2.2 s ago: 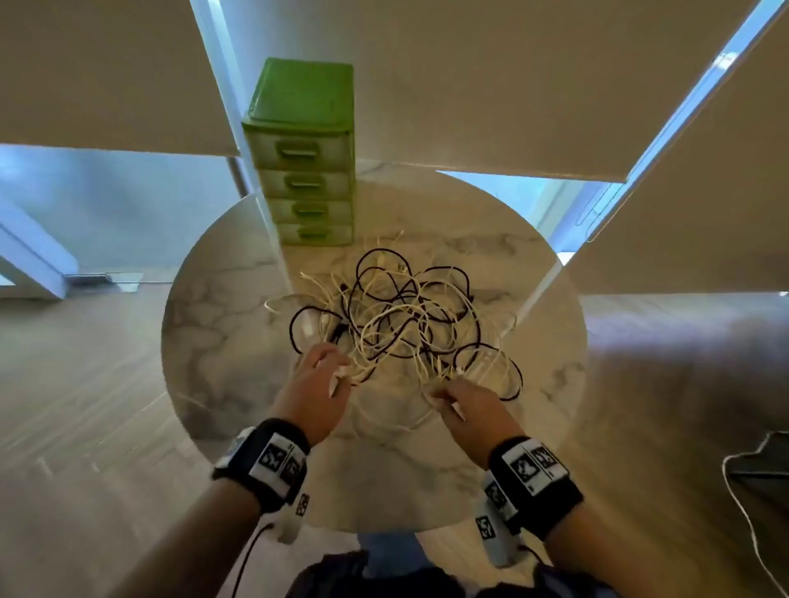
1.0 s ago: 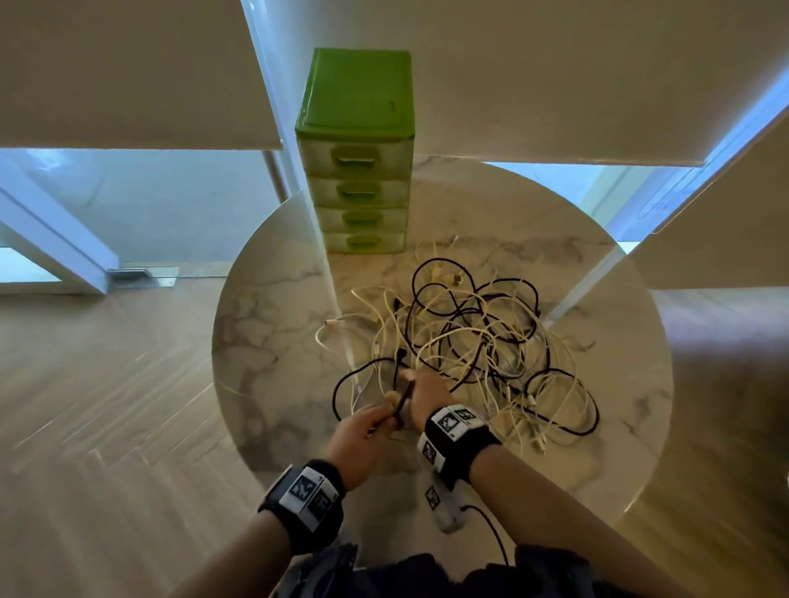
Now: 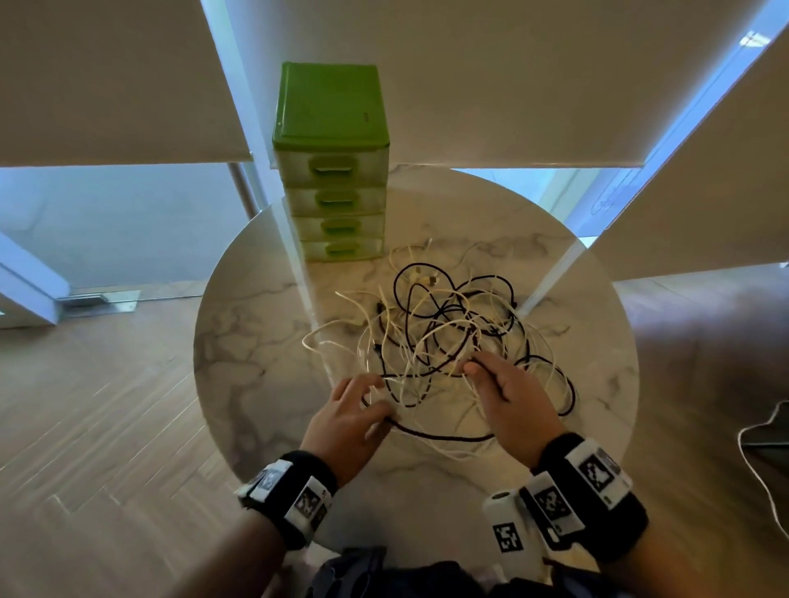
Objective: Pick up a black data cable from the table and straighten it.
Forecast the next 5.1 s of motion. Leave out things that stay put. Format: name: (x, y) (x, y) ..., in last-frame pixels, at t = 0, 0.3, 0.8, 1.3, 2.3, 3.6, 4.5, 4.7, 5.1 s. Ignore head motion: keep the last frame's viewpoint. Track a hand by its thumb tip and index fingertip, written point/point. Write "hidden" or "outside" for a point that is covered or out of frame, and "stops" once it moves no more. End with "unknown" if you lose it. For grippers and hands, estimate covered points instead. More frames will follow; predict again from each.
black data cable: (413, 432) (435, 438) (503, 469) (510, 468) (501, 447) (480, 464) (487, 449) (485, 446) (481, 465)
tangle of white and black cables: (438, 333) (438, 333) (438, 333) (438, 333) (438, 333) (438, 333) (438, 333) (438, 333) (462, 343)
left hand: (393, 419)/(392, 417) (432, 429)/(443, 418) (407, 433)/(414, 404) (480, 444)/(469, 421) (532, 467)/(527, 450) (486, 482)/(484, 515) (478, 423)/(485, 432) (468, 433)/(484, 454) (470, 381)/(491, 391)
right hand: (468, 361)/(455, 373) (425, 422)/(442, 421) (579, 462)/(562, 480) (565, 422)/(551, 433) (504, 429)/(491, 417) (484, 498)/(489, 490) (486, 466)/(489, 461) (490, 458)/(480, 446) (514, 560)/(503, 564)

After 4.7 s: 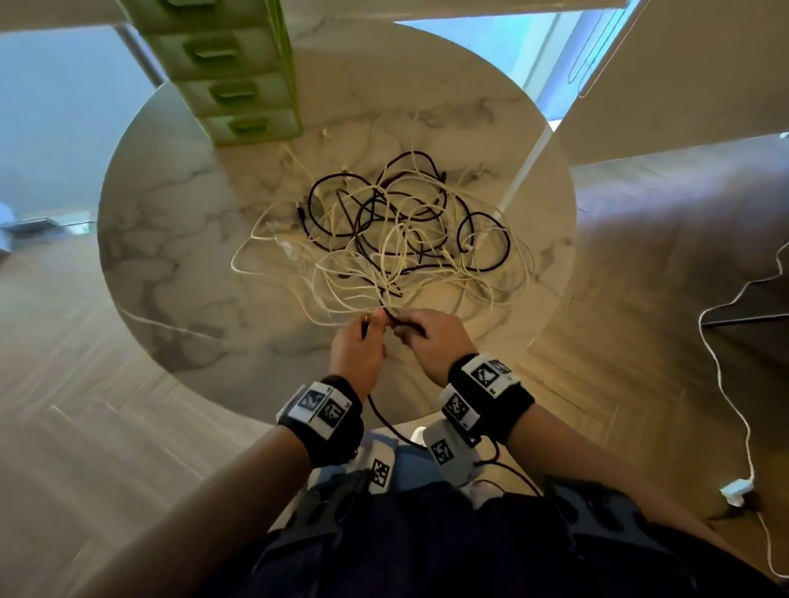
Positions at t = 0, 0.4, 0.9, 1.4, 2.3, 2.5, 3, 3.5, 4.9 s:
black data cable: (391, 317) (378, 331) (389, 338) (419, 344) (412, 361) (411, 352) (406, 331) (409, 339) (388, 343)
tangle of white and black cables: (388, 234) (387, 225) (381, 241) (381, 241) (376, 239) (379, 238) (375, 215) (383, 227) (384, 235)
left hand: (377, 306)/(391, 324) (374, 253)/(394, 261) (392, 309)/(401, 317) (398, 333)/(407, 343) (397, 293)/(409, 284) (406, 304)/(417, 308) (414, 359)/(416, 359) (421, 353)/(431, 342) (416, 285)/(421, 278)
right hand: (396, 328)/(391, 319) (407, 411)/(401, 415) (401, 305)/(395, 326) (414, 312)/(401, 309) (470, 390)/(450, 386) (419, 311)/(407, 317) (431, 244)/(460, 202) (412, 302)/(445, 254) (407, 320)/(425, 288)

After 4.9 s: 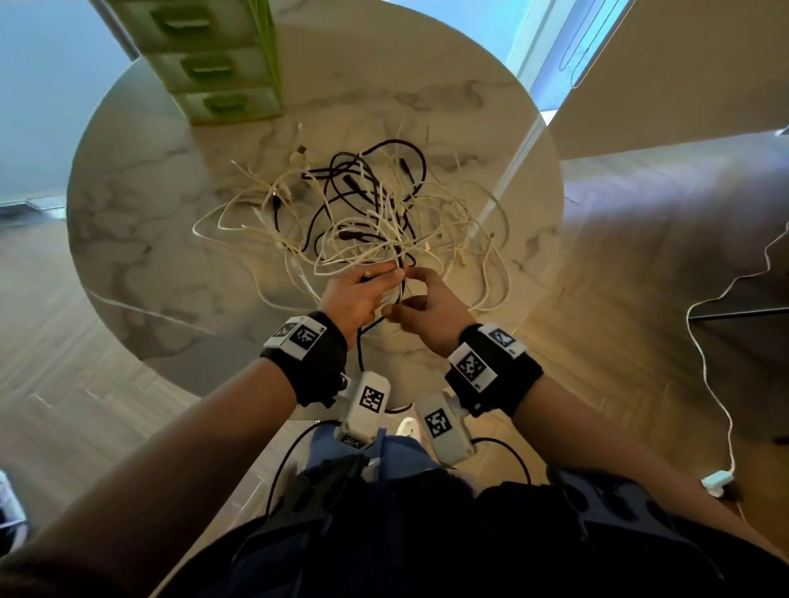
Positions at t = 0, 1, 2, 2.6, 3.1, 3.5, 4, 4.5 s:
black data cable: (365, 330) (412, 340) (406, 368) (396, 403) (396, 352) (364, 345) (406, 331) (352, 325)
tangle of white and black cables: (364, 219) (350, 221) (347, 227) (355, 239) (329, 217) (341, 229) (321, 212) (329, 229)
left hand: (394, 271)/(400, 264) (376, 263)/(374, 245) (400, 277)/(403, 293) (386, 292)/(377, 293) (356, 231)/(365, 233) (373, 254)/(388, 257) (344, 218)/(357, 220) (363, 243)/(374, 253)
right hand: (383, 307)/(404, 275) (396, 329)/(398, 318) (397, 316)/(409, 264) (389, 308)/(387, 311) (414, 363)/(404, 361) (368, 309)/(366, 307) (416, 358)/(415, 362) (377, 314)/(362, 315)

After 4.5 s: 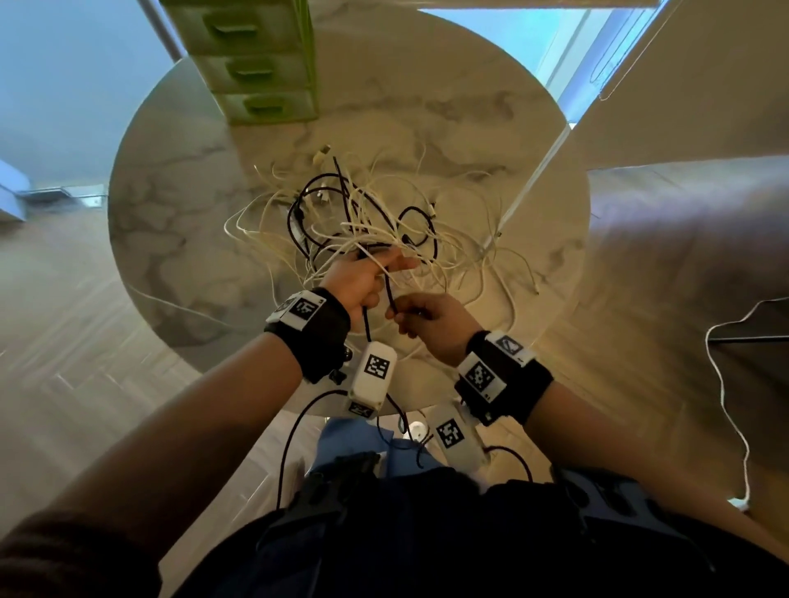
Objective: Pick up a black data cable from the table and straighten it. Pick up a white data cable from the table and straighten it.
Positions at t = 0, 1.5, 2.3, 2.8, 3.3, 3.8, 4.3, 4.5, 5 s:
black data cable: (376, 327) (382, 340) (372, 402) (415, 405) (395, 423) (307, 575) (278, 517) (326, 445) (350, 485)
tangle of white and black cables: (357, 232) (370, 240) (379, 246) (366, 257) stops
left hand: (391, 247)/(402, 257) (401, 253)/(405, 263) (372, 269)/(382, 282) (404, 320)/(427, 324) (392, 362)/(422, 369) (253, 416)/(300, 410) (302, 427)/(335, 433) (336, 443)/(348, 452) (377, 415)/(372, 422)
right hand: (402, 317)/(387, 317) (425, 334)/(405, 334) (464, 383)/(448, 390) (401, 368)/(389, 315) (382, 433)/(373, 443) (420, 470)/(398, 456) (376, 488)/(363, 458) (304, 467)/(301, 455) (417, 422)/(403, 415)

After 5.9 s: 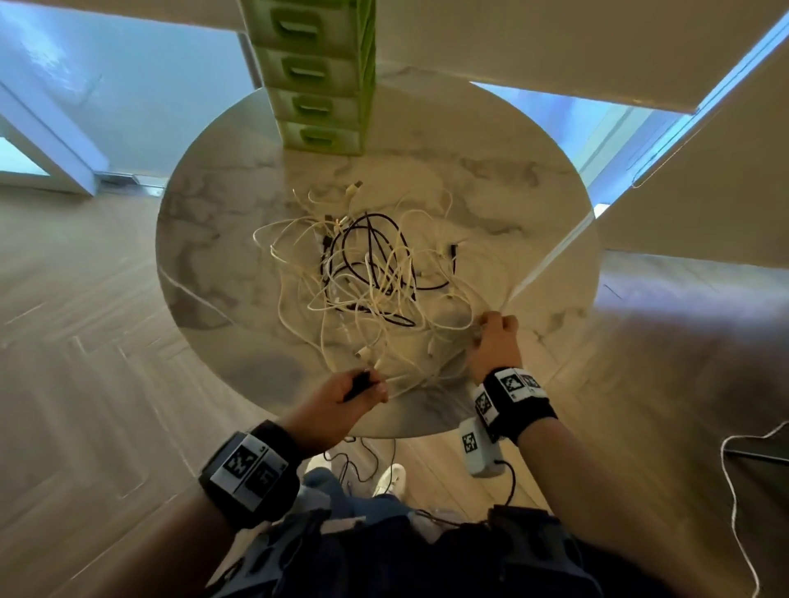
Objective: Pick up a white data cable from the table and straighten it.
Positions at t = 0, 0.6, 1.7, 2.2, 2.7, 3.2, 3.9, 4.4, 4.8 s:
black data cable: (353, 444) (326, 429) (325, 415) (328, 420) (301, 410) (348, 310) (318, 418) (326, 417) (345, 433)
white data cable: (432, 376) (391, 378) (387, 312) (373, 360) (368, 294) (392, 307) (435, 318) (406, 314) (439, 393)
tangle of white and black cables: (374, 277) (374, 277) (374, 277) (374, 277) (351, 251) (354, 262) (367, 270) stops
left hand: (382, 384)/(388, 399) (370, 367)/(371, 384) (390, 305)/(419, 294) (366, 305)/(383, 328) (328, 296)/(337, 320) (375, 311)/(375, 319) (392, 383)/(392, 376) (396, 354)/(394, 351) (433, 380)/(427, 389)
right hand: (472, 339)/(478, 323) (426, 356)/(435, 361) (417, 288)/(421, 310) (394, 371)/(388, 352) (423, 267)/(427, 244) (434, 275)/(421, 268) (463, 253)/(456, 247) (481, 254)/(488, 248) (441, 357)/(433, 359)

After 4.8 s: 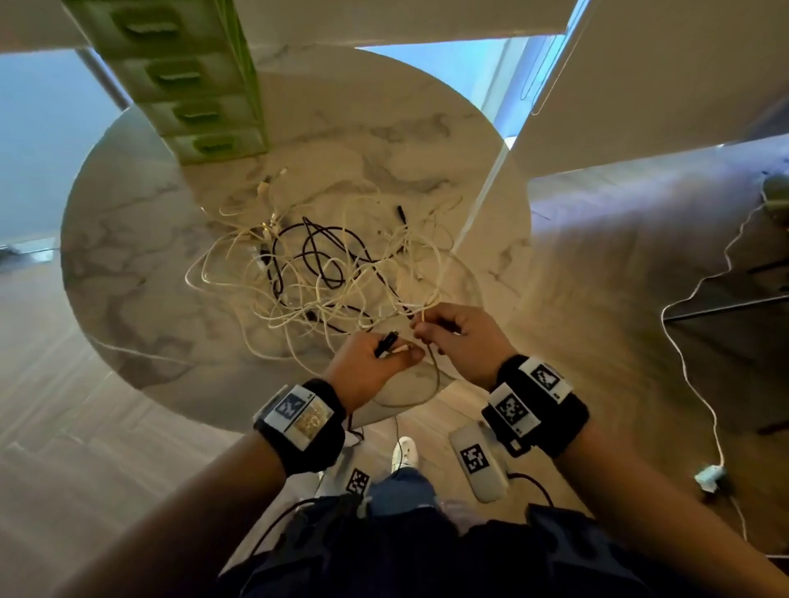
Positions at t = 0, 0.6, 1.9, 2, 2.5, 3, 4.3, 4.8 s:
black data cable: (353, 428) (391, 384) (360, 339) (370, 340) (382, 331) (360, 343) (365, 370) (361, 366)
white data cable: (432, 358) (436, 331) (414, 350) (422, 346) (413, 323) (406, 314) (388, 304) (381, 306)
tangle of white and black cables: (320, 277) (320, 277) (320, 277) (320, 277) (320, 277) (321, 249) (311, 260) (311, 260)
left hand: (417, 349)/(415, 358) (410, 299)/(417, 294) (380, 346)/(390, 349) (388, 346)/(401, 349) (406, 331)/(416, 336) (362, 266)/(373, 267) (372, 291)/(367, 296) (360, 288)/(363, 287)
right hand: (418, 325)/(412, 329) (458, 352)/(441, 361) (445, 302)/(443, 273) (452, 308)/(437, 303) (421, 312)/(417, 311) (426, 342)/(441, 352) (375, 324)/(390, 308) (383, 320)/(387, 312)

